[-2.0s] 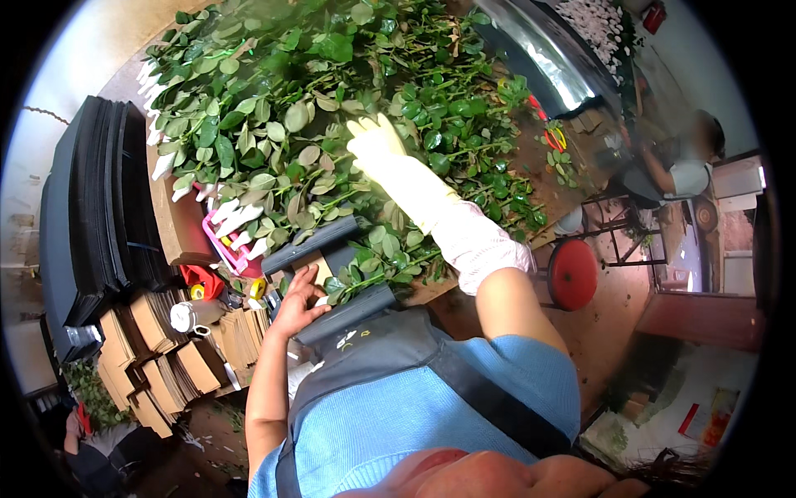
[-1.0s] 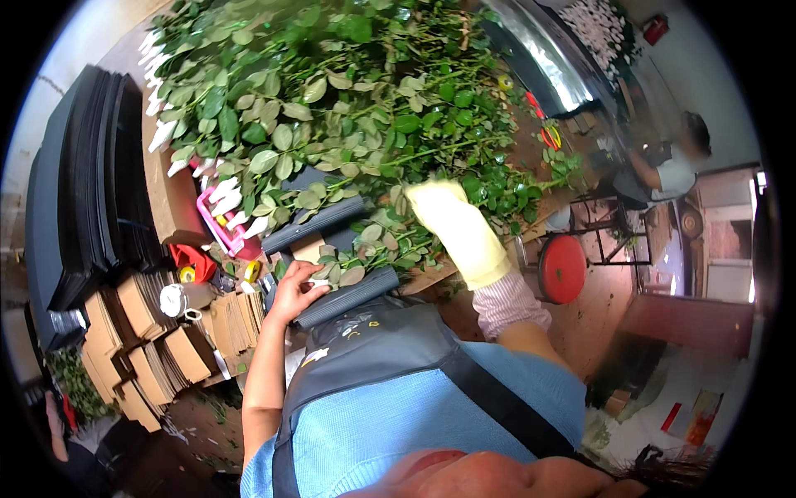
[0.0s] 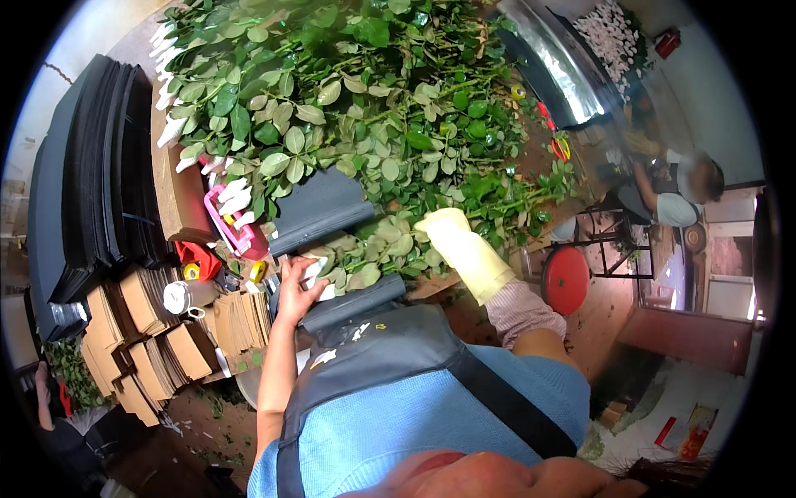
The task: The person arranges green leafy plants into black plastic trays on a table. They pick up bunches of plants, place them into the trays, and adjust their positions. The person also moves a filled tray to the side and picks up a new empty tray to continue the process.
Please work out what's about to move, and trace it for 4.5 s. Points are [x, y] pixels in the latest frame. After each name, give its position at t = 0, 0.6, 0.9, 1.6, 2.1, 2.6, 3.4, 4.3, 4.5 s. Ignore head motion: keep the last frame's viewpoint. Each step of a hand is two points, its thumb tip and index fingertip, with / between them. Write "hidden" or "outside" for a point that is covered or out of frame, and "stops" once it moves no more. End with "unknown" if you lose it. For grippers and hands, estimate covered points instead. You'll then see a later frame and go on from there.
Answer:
leafy rose stem: hidden [354, 97] [382, 112] [430, 218] [413, 233] hidden hidden hidden hidden
leafy rose stem: hidden hidden hidden hidden [401, 169] [384, 155] [425, 210] [421, 229] [419, 230]
white mesh bud sleeves: hidden hidden hidden hidden hidden hidden [332, 255] [329, 266] [324, 270]
left hand: [327, 282]/[313, 257] [322, 268]/[316, 263] [324, 266]/[319, 262] [319, 265]/[302, 247] [316, 271]/[309, 251] [321, 265]/[309, 247] [334, 255]/[316, 240] [313, 258]/[311, 261] [304, 256]/[311, 263]
right hand: [424, 229]/[425, 227] [384, 102]/[379, 99] [445, 86]/[430, 76] [439, 200]/[459, 203] [430, 176]/[419, 157] [452, 152]/[445, 136] [340, 242]/[352, 225] [353, 260]/[363, 245] [350, 261]/[358, 245]

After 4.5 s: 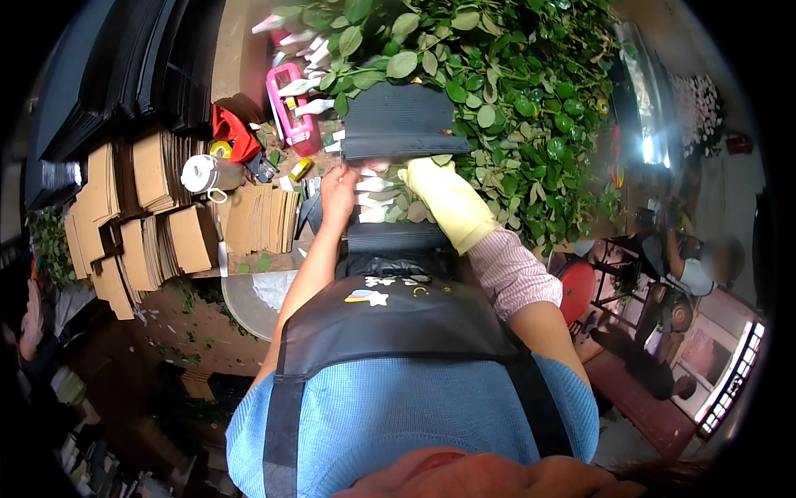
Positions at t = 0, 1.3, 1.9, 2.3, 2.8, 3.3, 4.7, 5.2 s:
white mesh bud sleeves: [371, 190] [321, 218] [353, 227] [250, 312] hidden hidden hidden hidden
left hand: [356, 169]/[358, 179] [317, 199]/[317, 206] [368, 212]/[364, 212] [296, 286]/[288, 284] [378, 224]/[360, 177] [378, 206]/[363, 174] [377, 180]/[363, 166] [379, 182]/[366, 169]
right hand: [406, 190]/[416, 178] [406, 196]/[411, 169] [406, 215]/[405, 205] [401, 219]/[401, 211] [394, 204]/[395, 196] [400, 192]/[401, 185] [379, 172]/[387, 168] [386, 176]/[384, 170]

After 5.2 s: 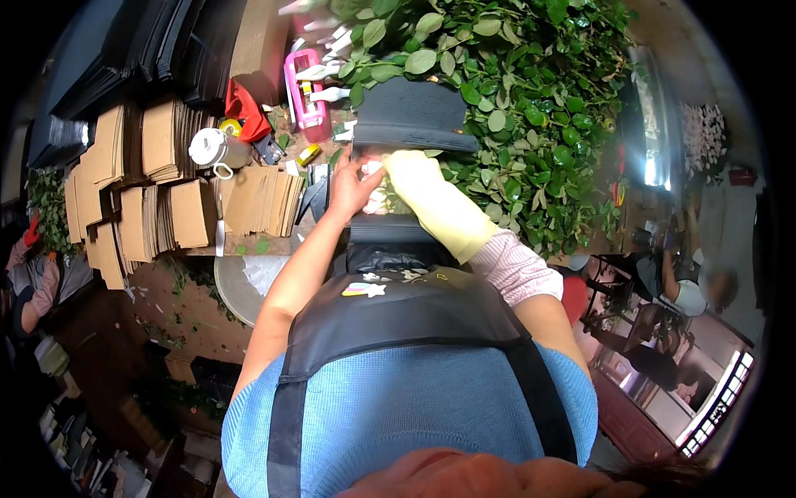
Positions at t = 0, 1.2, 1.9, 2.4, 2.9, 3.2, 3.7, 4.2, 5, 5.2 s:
black corrugated wrapping sheet: [402, 177] [402, 200] [403, 176] [409, 180] [422, 175] [404, 184] stops
brown cardboard piece: hidden [254, 200] [254, 200] [258, 215] [407, 175] [391, 182] [385, 189] [383, 189] [380, 172] [380, 172]
leafy rose stem: hidden hidden hidden hidden hidden hidden hidden [494, 88] [494, 222] [496, 220]
left hand: [383, 176]/[370, 162] [374, 192]/[376, 172] [410, 189]/[421, 157] [418, 192]/[426, 150] [408, 195]/[420, 159] [360, 197]/[365, 159] [384, 208]/[397, 164] [379, 200]/[393, 169] [378, 214]/[378, 161] [378, 216]/[384, 196]
right hand: [390, 170]/[389, 164] [417, 203]/[408, 174] [345, 222]/[328, 205] [273, 193]/[256, 187] [409, 195]/[410, 188] [400, 193]/[408, 195] [395, 202]/[399, 202] [482, 80]/[479, 70] [536, 235]/[525, 219] [538, 239]/[525, 226]

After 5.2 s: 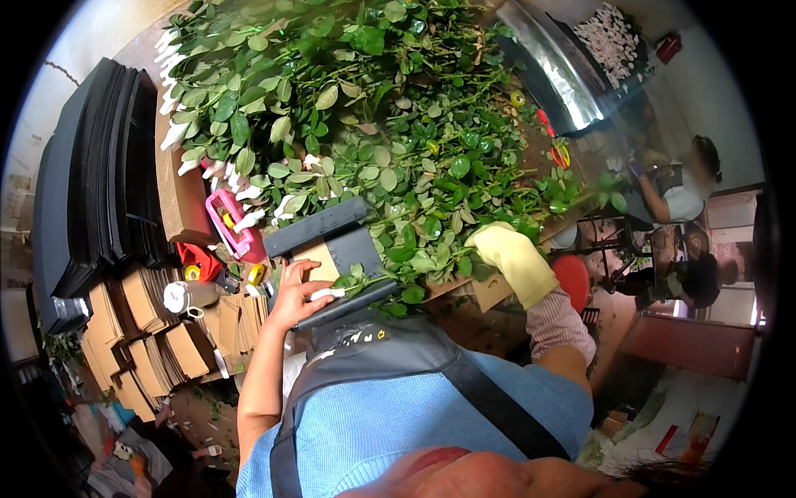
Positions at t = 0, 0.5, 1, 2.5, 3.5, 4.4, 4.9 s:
leafy rose stem: [435, 258] [417, 265] stops
leafy rose stem: hidden [394, 154] [401, 223] [407, 246] stops
leafy rose stem: hidden hidden hidden [267, 126] [299, 70] hidden hidden
leafy rose stem: hidden hidden hidden hidden hidden [306, 118] [282, 88]
right hand: [492, 251]/[476, 245] [402, 140]/[393, 134] [457, 207]/[435, 200] [289, 108]/[280, 108] [335, 77]/[328, 54] [331, 113]/[322, 101] [326, 95]/[316, 81]

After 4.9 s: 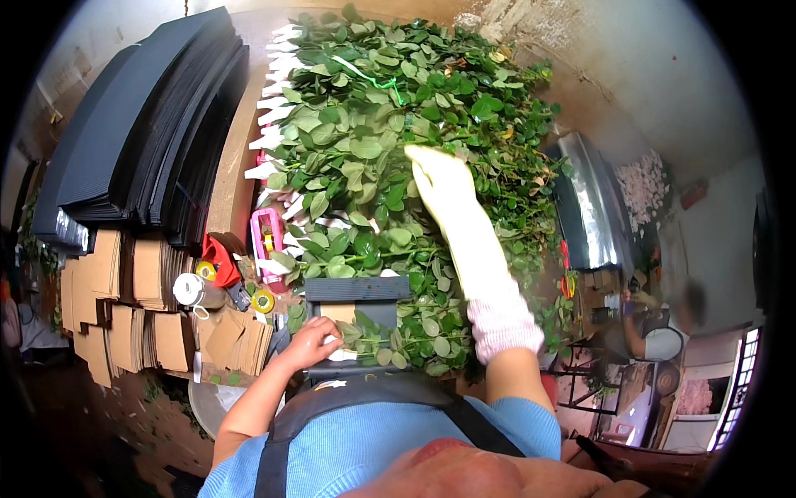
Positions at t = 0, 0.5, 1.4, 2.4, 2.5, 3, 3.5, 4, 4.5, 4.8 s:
leafy rose stem: [398, 168] [432, 173] [416, 331] hidden hidden hidden hidden hidden hidden hidden
leafy rose stem: hidden hidden [402, 154] [442, 313] [442, 317] [427, 321] [427, 321] [427, 321] hidden hidden
leafy rose stem: hidden hidden hidden hidden hidden [429, 168] [433, 172] [448, 191] [442, 321] [424, 334]
left hand: [341, 344]/[335, 338] [343, 342]/[336, 334] [335, 331]/[340, 319] [336, 327]/[333, 304] [339, 329]/[340, 305] [337, 330]/[335, 307] [338, 326]/[338, 303] [342, 323]/[341, 301] [337, 321]/[333, 296] [337, 318]/[330, 292]
right hand: [415, 174]/[410, 156] [463, 191]/[459, 176] [418, 168]/[418, 154] [449, 317]/[444, 311] [446, 323]/[439, 311] [451, 179]/[445, 174] [468, 192]/[464, 178] [508, 190]/[503, 180] [469, 314]/[466, 294] [390, 331]/[391, 301]

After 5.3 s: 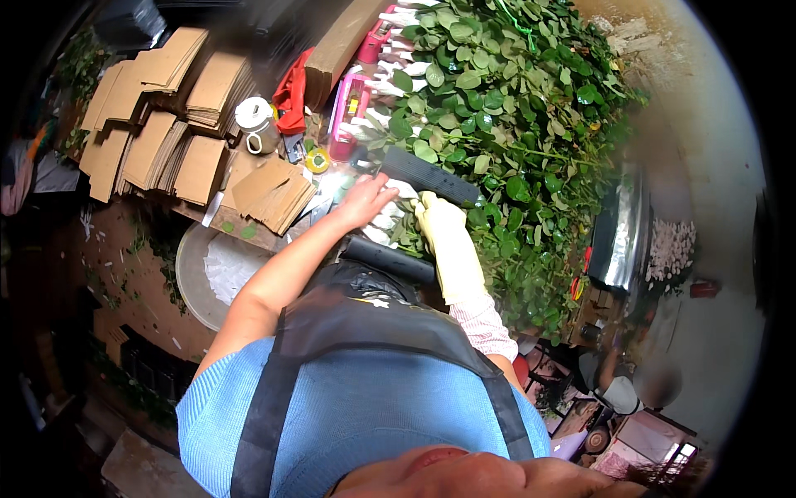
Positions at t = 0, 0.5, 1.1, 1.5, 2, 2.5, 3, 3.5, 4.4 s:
white mesh bud sleeves: [398, 190] [335, 178] [371, 192] [324, 201] [330, 190] [329, 205] [338, 235] [276, 243] [250, 274]
left hand: [393, 198]/[386, 181] [326, 173]/[325, 180] [370, 184]/[368, 197] [334, 188]/[325, 191] [323, 169]/[322, 182] [332, 187]/[330, 194] [365, 237]/[353, 231] [294, 228]/[285, 233] [286, 254]/[277, 244]
right hand: [413, 201]/[423, 200] [417, 207]/[420, 205] [404, 205]/[416, 198] [406, 218]/[415, 199] [394, 224]/[404, 201] [399, 233]/[413, 195] [397, 249]/[396, 240] [405, 256]/[400, 250] [399, 259]/[396, 251]

